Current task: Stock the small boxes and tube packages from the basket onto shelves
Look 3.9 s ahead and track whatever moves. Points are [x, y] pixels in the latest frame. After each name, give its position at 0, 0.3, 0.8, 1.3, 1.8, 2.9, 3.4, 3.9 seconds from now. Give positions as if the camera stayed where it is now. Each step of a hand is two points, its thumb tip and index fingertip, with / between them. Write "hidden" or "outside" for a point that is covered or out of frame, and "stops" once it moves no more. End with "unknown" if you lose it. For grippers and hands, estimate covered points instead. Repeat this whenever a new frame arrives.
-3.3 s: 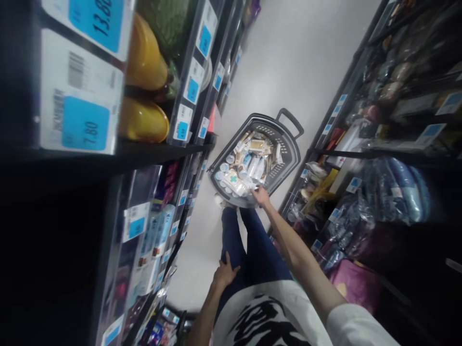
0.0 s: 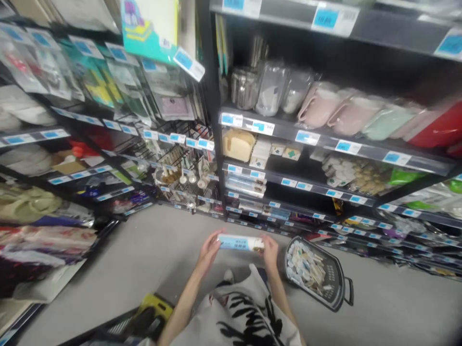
blue and white tube package: [240, 243] [252, 249] [238, 253] [238, 256] [248, 246] [312, 234] [315, 196] [310, 189]
left hand: [219, 241]/[223, 232] [224, 251]/[226, 239] [210, 242]/[221, 250] [213, 245]/[222, 254] [224, 243]/[224, 239] [307, 229]/[308, 225] [310, 196]/[312, 189] [310, 191]/[309, 187]
right hand: [262, 235]/[257, 241] [280, 238]/[273, 241] [261, 244]/[262, 247] [264, 241]/[267, 258] [270, 256]/[269, 243] [307, 266]/[306, 263] [294, 272]/[290, 272] [300, 265]/[294, 265]

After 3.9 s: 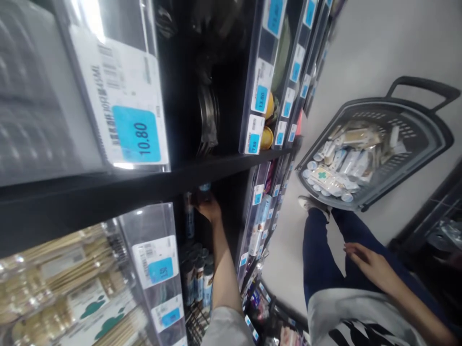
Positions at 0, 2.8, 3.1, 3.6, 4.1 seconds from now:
left hand: [208, 192]/[201, 189] outside/[263, 324] outside outside outside

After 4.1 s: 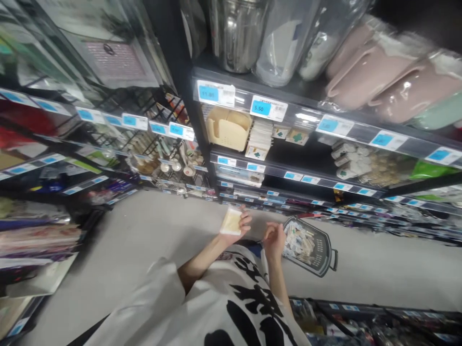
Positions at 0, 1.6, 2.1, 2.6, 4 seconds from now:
left hand: [243, 210]/[244, 211] [213, 233]/[219, 232] [213, 229]/[219, 228] [216, 229]/[221, 229] [219, 228]/[225, 221]
right hand: [281, 224]/[266, 224] [283, 132]/[285, 137] unknown

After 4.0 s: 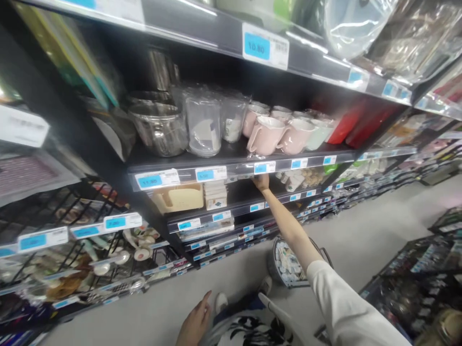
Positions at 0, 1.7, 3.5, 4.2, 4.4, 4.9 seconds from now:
small white toothpick box with green logo: hidden hidden [309, 234] [306, 219] [299, 216] [297, 211]
left hand: [208, 308]/[211, 292] [284, 292]/[277, 286] [311, 234]/[307, 236] [306, 232]/[309, 217] [302, 219]/[301, 215] [301, 212]/[299, 209]
right hand: [252, 177]/[255, 172] [315, 273]/[312, 272] [318, 224]/[314, 229] [314, 213]/[310, 219] [316, 213]/[307, 218] [317, 216]/[310, 220]

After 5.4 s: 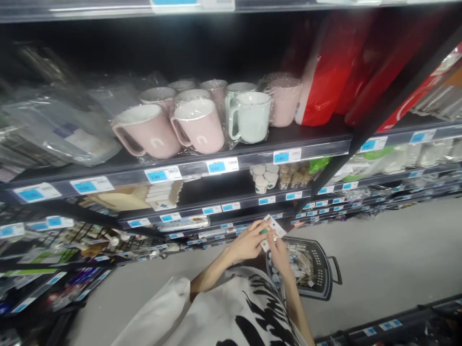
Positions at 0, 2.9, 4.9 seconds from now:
left hand: [257, 246]/[277, 231] [215, 176]/[212, 173] [260, 298]/[255, 285]
right hand: [268, 235]/[263, 232] [273, 253]/[271, 251] unknown

